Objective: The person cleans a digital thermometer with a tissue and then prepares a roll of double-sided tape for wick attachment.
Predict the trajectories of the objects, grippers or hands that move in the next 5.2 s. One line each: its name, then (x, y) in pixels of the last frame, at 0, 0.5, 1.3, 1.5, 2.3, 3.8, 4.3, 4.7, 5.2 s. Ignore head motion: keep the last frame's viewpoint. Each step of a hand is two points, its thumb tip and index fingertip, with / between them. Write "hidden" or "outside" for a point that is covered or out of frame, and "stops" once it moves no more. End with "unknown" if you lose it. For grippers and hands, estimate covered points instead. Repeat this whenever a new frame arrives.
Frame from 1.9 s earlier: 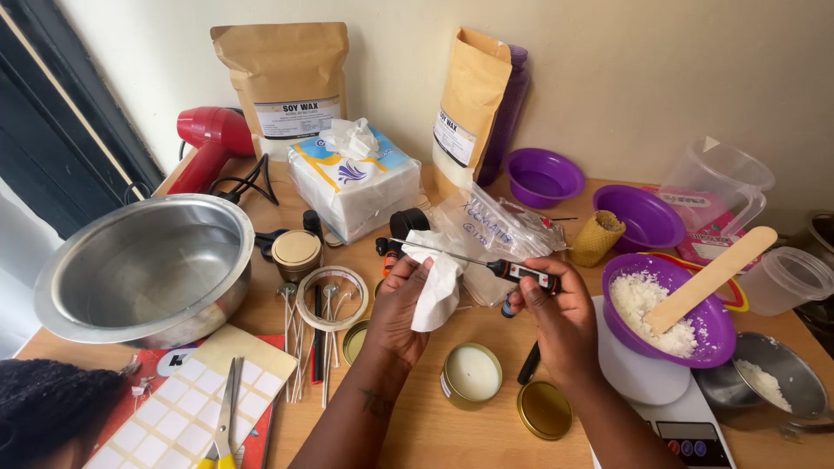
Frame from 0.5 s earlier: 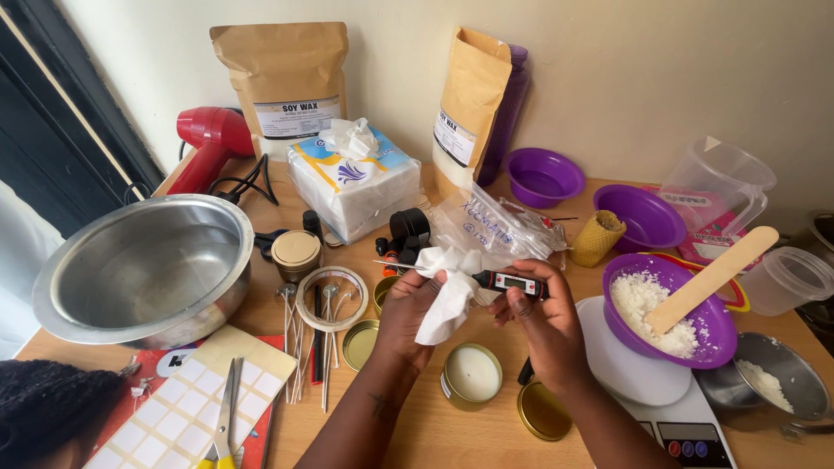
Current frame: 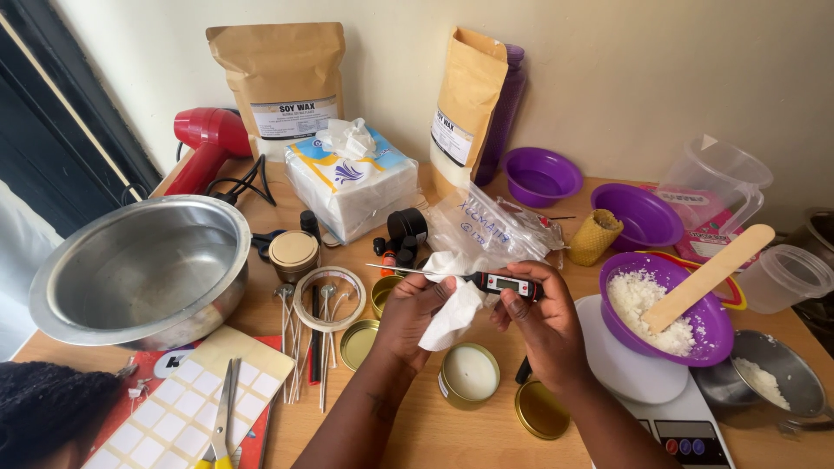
digital probe thermometer: (490, 283) (530, 272) (500, 282) (520, 275) (545, 275) (562, 268) (512, 279) (518, 276) (536, 273)
crumpled white tissue: (452, 298) (429, 284) (455, 299) (440, 291) (441, 293) (424, 279) (456, 296) (442, 290) (432, 287)
left hand: (454, 281)/(456, 274) (425, 263)/(430, 255) (456, 281)/(456, 276) (437, 270)/(444, 261) (442, 273)/(447, 261) (425, 259)/(427, 248) (456, 280)/(459, 276) (438, 272)/(445, 266) (429, 268)/(431, 258)
right hand: (509, 295)/(511, 271) (555, 274)/(566, 253) (518, 293)/(522, 272) (543, 281)/(551, 263) (569, 278)/(579, 270) (589, 274)/(601, 260) (533, 288)/(542, 264) (542, 284)/(556, 256) (562, 277)/(575, 261)

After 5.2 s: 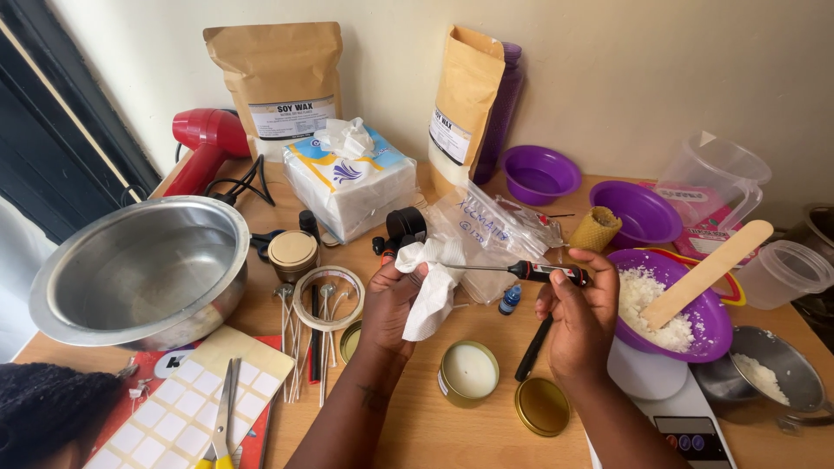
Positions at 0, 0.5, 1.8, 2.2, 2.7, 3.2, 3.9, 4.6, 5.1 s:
digital probe thermometer: (533, 271) (557, 268) (513, 277) (533, 271) (545, 270) (552, 272) (537, 271) (493, 280) (518, 271)
crumpled white tissue: (430, 285) (405, 272) (452, 294) (437, 286) (435, 285) (431, 284) (422, 279) (450, 296) (419, 280)
left hand: (427, 267)/(429, 257) (399, 255)/(405, 244) (447, 277)/(446, 272) (432, 271)/(434, 256) (432, 264)/(431, 257) (428, 265)/(430, 258) (419, 259)/(424, 257) (448, 276)/(448, 275) (416, 260)/(418, 251)
right hand: (559, 274)/(573, 258) (585, 270)/(593, 258) (541, 284)/(548, 264) (562, 273)/(570, 258) (573, 275)/(588, 256) (574, 277)/(584, 259) (558, 275)/(563, 262) (517, 291)/(515, 276) (543, 276)/(538, 264)

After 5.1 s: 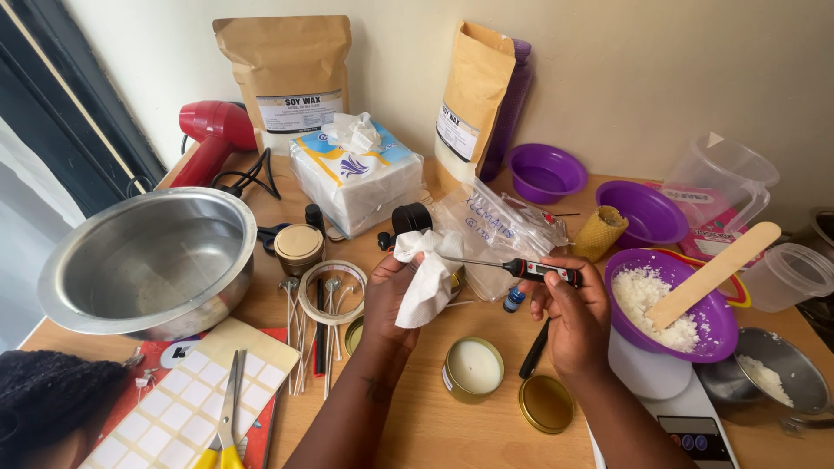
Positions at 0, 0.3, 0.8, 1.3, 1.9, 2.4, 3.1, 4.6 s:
digital probe thermometer: (525, 268) (567, 256) (556, 256) (552, 260) (550, 262) (548, 262) (543, 265) (509, 408)
crumpled white tissue: (426, 275) (394, 263) (351, 132) stops
black and red probe cover: (321, 335) (321, 335) (321, 335) (321, 335) (321, 335) (321, 335) (321, 335) (316, 368)
left hand: (423, 255)/(425, 246) (387, 243)/(393, 235) (350, 125)/(354, 122) (348, 128)/(338, 121) (376, 134)/(368, 121) (263, 389)/(263, 385) outside/(153, 468) (321, 419)/(326, 422)
right hand: (551, 273)/(545, 261) (593, 263)/(591, 254) (582, 264)/(578, 257) (577, 268)/(571, 259) (573, 265)/(567, 262) (574, 263)/(566, 262) (570, 266)/(561, 263) (536, 425)/(529, 406)

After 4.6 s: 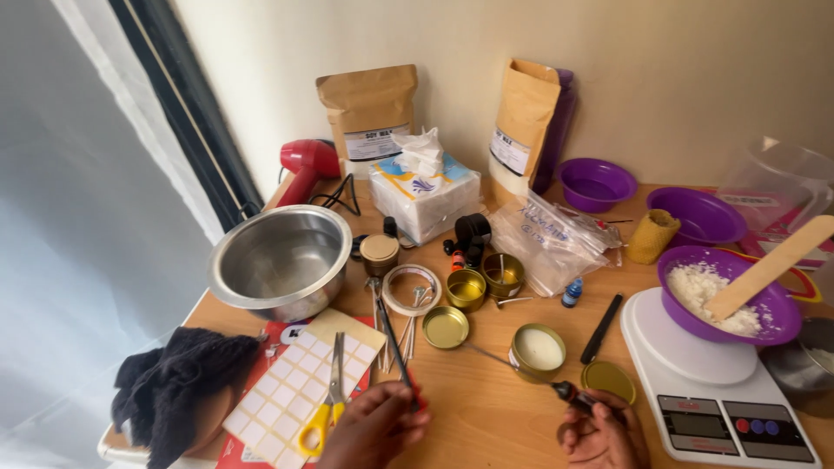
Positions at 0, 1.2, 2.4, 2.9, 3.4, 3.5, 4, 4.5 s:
digital probe thermometer: (572, 395) (559, 416) hidden hidden outside outside outside outside
black and red probe cover: (397, 354) (474, 389) hidden hidden outside outside outside outside
left hand: (409, 391)/(411, 394) (521, 410)/(519, 406) (500, 394)/(516, 400) (502, 394)/(517, 398) (589, 390)/(603, 398) (629, 397)/(645, 409) (649, 416)/(665, 428) (517, 333)/(527, 339)
right hand: (599, 410)/(592, 394) (579, 434)/(576, 413) unknown

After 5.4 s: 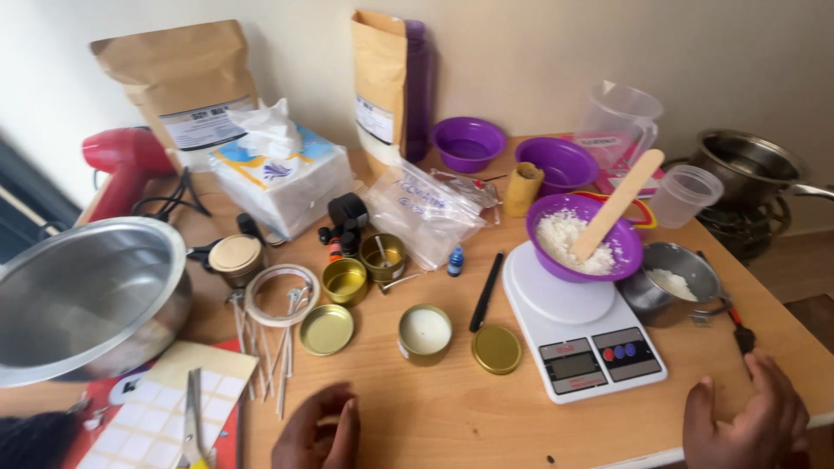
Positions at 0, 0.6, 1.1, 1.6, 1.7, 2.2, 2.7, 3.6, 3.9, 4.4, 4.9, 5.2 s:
roll of double-sided tape: (281, 296) (281, 296) (281, 296) (281, 296) (281, 296) (281, 296) (281, 296) (281, 296) (289, 303) (295, 305) (296, 301) (305, 291)
candle wick with metal tab: hidden hidden hidden hidden hidden hidden hidden hidden hidden (249, 305) (232, 305) (186, 299)
left hand: (341, 398)/(341, 384) (298, 363)/(293, 357) unknown
right hand: (709, 378)/(757, 360) (436, 443)/(432, 436) (422, 416)/(406, 356) (423, 410)/(413, 405) (421, 409)/(403, 413) (402, 416)/(383, 430) (401, 421)/(384, 434) (393, 428)/(381, 443) (388, 431)/(378, 442) (349, 403)/(343, 411) (306, 359)/(290, 335) (324, 333)/(295, 302)

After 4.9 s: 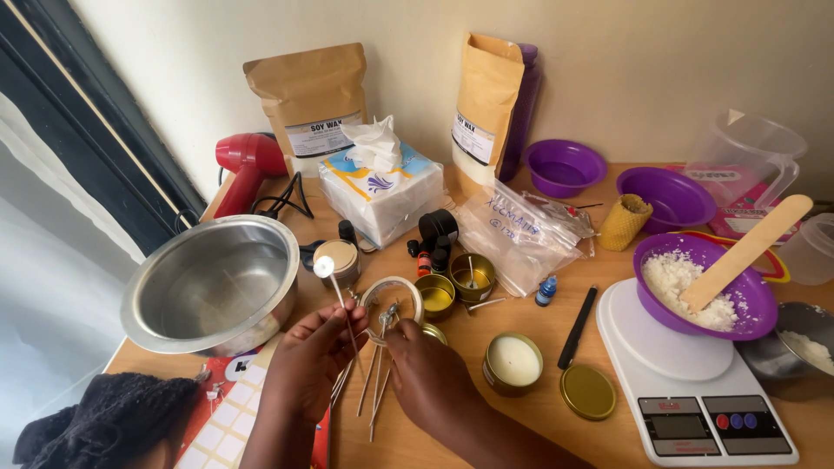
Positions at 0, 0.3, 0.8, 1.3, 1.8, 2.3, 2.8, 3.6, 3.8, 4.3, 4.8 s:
roll of double-sided tape: (391, 309) (401, 300) (430, 268) (427, 272) (409, 281) (377, 312) stops
candle wick with metal tab: (343, 307) (307, 297) (354, 313) hidden hidden hidden hidden hidden hidden hidden hidden
thin wooden toothpick: hidden hidden hidden hidden hidden (397, 357) (502, 273) (504, 304) (510, 312) (510, 320) (507, 323)
left hand: (341, 313)/(349, 307) (305, 326)/(308, 317) (364, 334)/(352, 311) (407, 401)/(396, 408) (356, 402)/(354, 413) (392, 398)/(396, 402) (485, 271)/(486, 269) (449, 296)/(448, 278) (448, 292)/(448, 293) (431, 289)/(432, 294) (423, 286)/(426, 285)
right hand: (401, 367)/(387, 342) (420, 345)/(397, 312) (435, 313)/(426, 290) (432, 314)/(423, 293) (418, 329)/(405, 306) (411, 340)/(392, 338) (518, 289)/(514, 277) (531, 307)/(523, 301) (532, 314)/(524, 308) (531, 323)/(529, 324) (527, 326)/(524, 326)

